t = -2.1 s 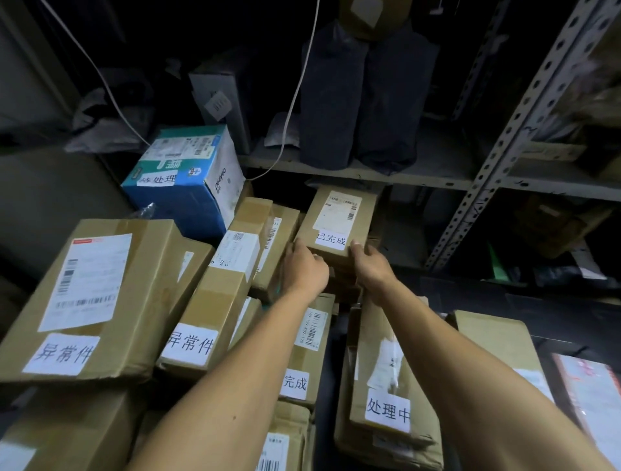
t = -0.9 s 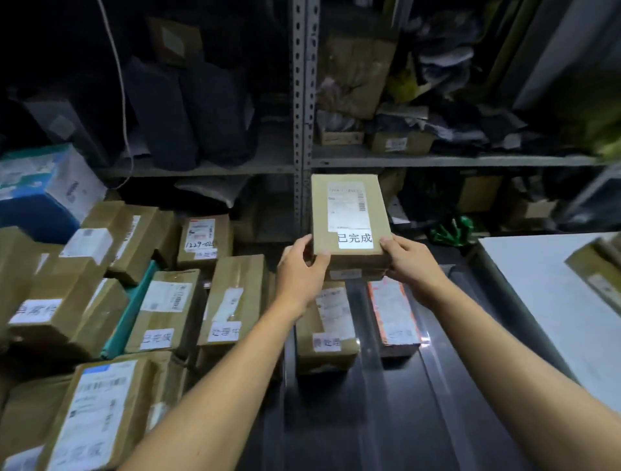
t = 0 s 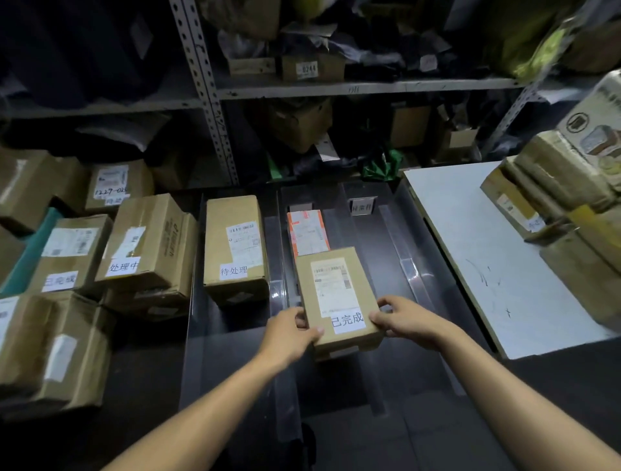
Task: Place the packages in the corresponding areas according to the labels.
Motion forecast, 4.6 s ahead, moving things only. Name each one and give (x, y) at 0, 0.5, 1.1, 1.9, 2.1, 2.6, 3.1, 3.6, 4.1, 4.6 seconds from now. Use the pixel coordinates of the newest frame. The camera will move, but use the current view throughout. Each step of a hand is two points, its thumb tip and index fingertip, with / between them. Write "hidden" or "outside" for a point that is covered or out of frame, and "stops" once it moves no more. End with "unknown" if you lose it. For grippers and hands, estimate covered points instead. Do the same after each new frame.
wide cardboard box labeled 已完成: (337, 299) (330, 312) (335, 314) hidden hidden hidden hidden (330, 312) stops
cardboard box labeled 异常件 with printed shipping label: outside outside outside outside outside outside outside (174, 171) (377, 194) (391, 221)
left hand: (321, 331)/(310, 312) (308, 340)/(302, 331) (304, 313)/(295, 309) outside outside outside outside (118, 194)/(104, 184) (353, 211)/(350, 198) (374, 210)/(367, 201)
right hand: (371, 316)/(370, 312) (359, 332)/(360, 329) (345, 306)/(347, 304) outside outside outside outside (186, 188)/(191, 172) (402, 218)/(393, 205) (418, 236)/(407, 225)

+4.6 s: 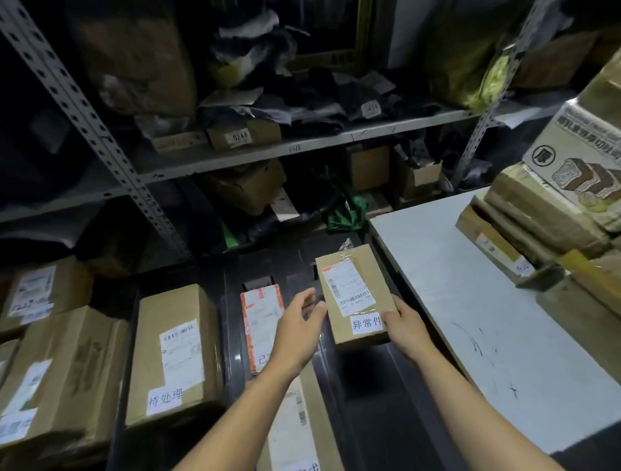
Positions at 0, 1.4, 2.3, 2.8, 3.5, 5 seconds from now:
long narrow cardboard box labeled 异常件: outside outside outside outside outside (383, 426)
left hand: (322, 302)/(316, 287) (240, 323)/(238, 301) outside outside outside (338, 379)/(353, 385)
right hand: (385, 317)/(371, 303) (295, 312)/(299, 290) outside outside outside outside/(407, 449)

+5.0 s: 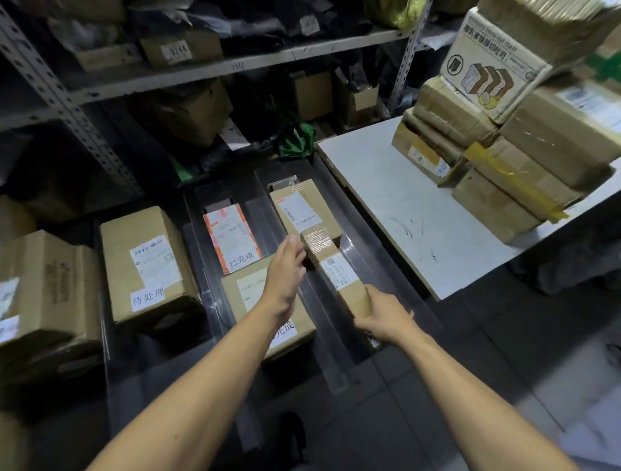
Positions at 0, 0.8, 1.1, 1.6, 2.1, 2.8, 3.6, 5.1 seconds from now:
long narrow cardboard box labeled 异常件: (338, 277) (345, 298) (335, 297) (335, 298) (320, 283) stops
small cardboard box labeled 已完成: outside outside outside outside outside outside outside (231, 211)
left hand: (299, 236)/(311, 238) (295, 238)/(307, 236) (288, 239)/(295, 240) (280, 238)/(288, 241) (195, 224)/(213, 219) outside outside (161, 217)/(172, 208)
right hand: (355, 321)/(357, 296) (363, 342)/(364, 318) (350, 338)/(352, 314) (340, 335)/(348, 305) (236, 235)/(248, 204) outside outside (234, 205)/(247, 202)

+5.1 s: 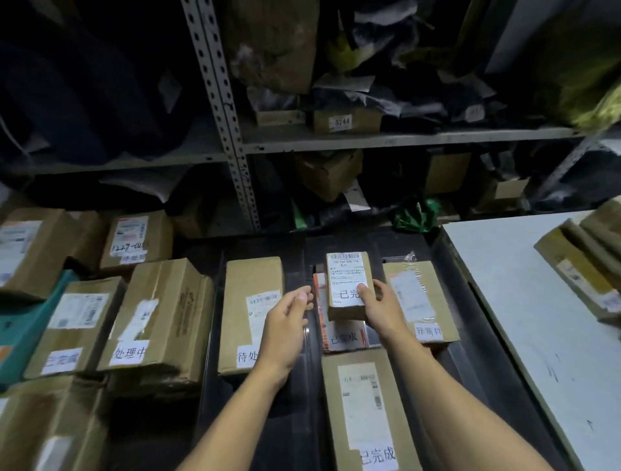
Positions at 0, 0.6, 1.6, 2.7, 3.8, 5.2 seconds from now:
small cardboard box labeled 已完成: (348, 284) (337, 291) stops
cardboard box with blue-topped 已完成 label: (23, 450) (23, 450) (23, 450) (44, 432) (348, 258) (344, 263)
left hand: (302, 293)/(315, 288) (243, 285)/(255, 275) outside outside (331, 240)/(327, 231) (293, 245)/(282, 230)
right hand: (359, 284)/(367, 280) (332, 258)/(346, 247) outside/(8, 354) (4, 387)/(30, 373) (360, 248)/(363, 249) (328, 235)/(349, 214)

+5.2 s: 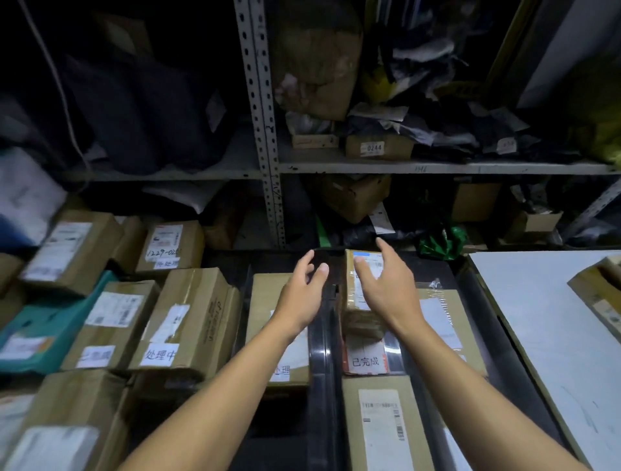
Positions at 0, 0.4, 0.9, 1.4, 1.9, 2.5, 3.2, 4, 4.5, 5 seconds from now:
small cardboard box labeled 待处理: (70, 251) (70, 251) (70, 251) (75, 251) (111, 271) (252, 303) (158, 292) (260, 297) (274, 317) (272, 316)
left hand: (324, 263)/(312, 247) (144, 295)/(143, 276) (7, 292)/(7, 285) (12, 287)/(18, 280) (47, 287)/(75, 270) (208, 321)/(214, 298) (104, 308)/(122, 297) (227, 307)/(235, 295) (248, 326)/(249, 311) (100, 297)/(111, 287)
right hand: (358, 256)/(379, 237) (167, 295)/(193, 264) (39, 268)/(91, 261) (65, 255)/(103, 248) (102, 280)/(140, 265) (273, 323)/(271, 310) (162, 306)/(180, 293) (269, 311)/(262, 303) (289, 325)/(292, 317) (122, 286)/(137, 269)

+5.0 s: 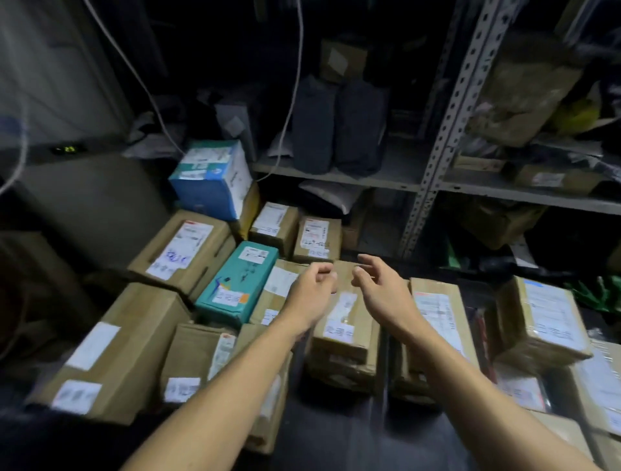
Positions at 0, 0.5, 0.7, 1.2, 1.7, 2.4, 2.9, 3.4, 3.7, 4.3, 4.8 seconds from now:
cardboard box labeled 异常件 with blue handwriting: (181, 251) (181, 251) (181, 251) (183, 249) (197, 242) (358, 261) (534, 306) outside outside outside outside
left hand: (333, 273)/(335, 266) (218, 284)/(223, 277) (176, 245)/(181, 236) (146, 254)/(151, 248) (163, 245)/(167, 238) (327, 262)/(317, 258) (496, 297)/(472, 287) outside outside outside outside/(600, 359)
right hand: (356, 267)/(356, 256) (242, 299)/(250, 291) (214, 276)/(225, 269) (186, 259)/(187, 256) (207, 248)/(209, 240) (383, 274)/(377, 254) (574, 331)/(556, 300) outside outside outside outside

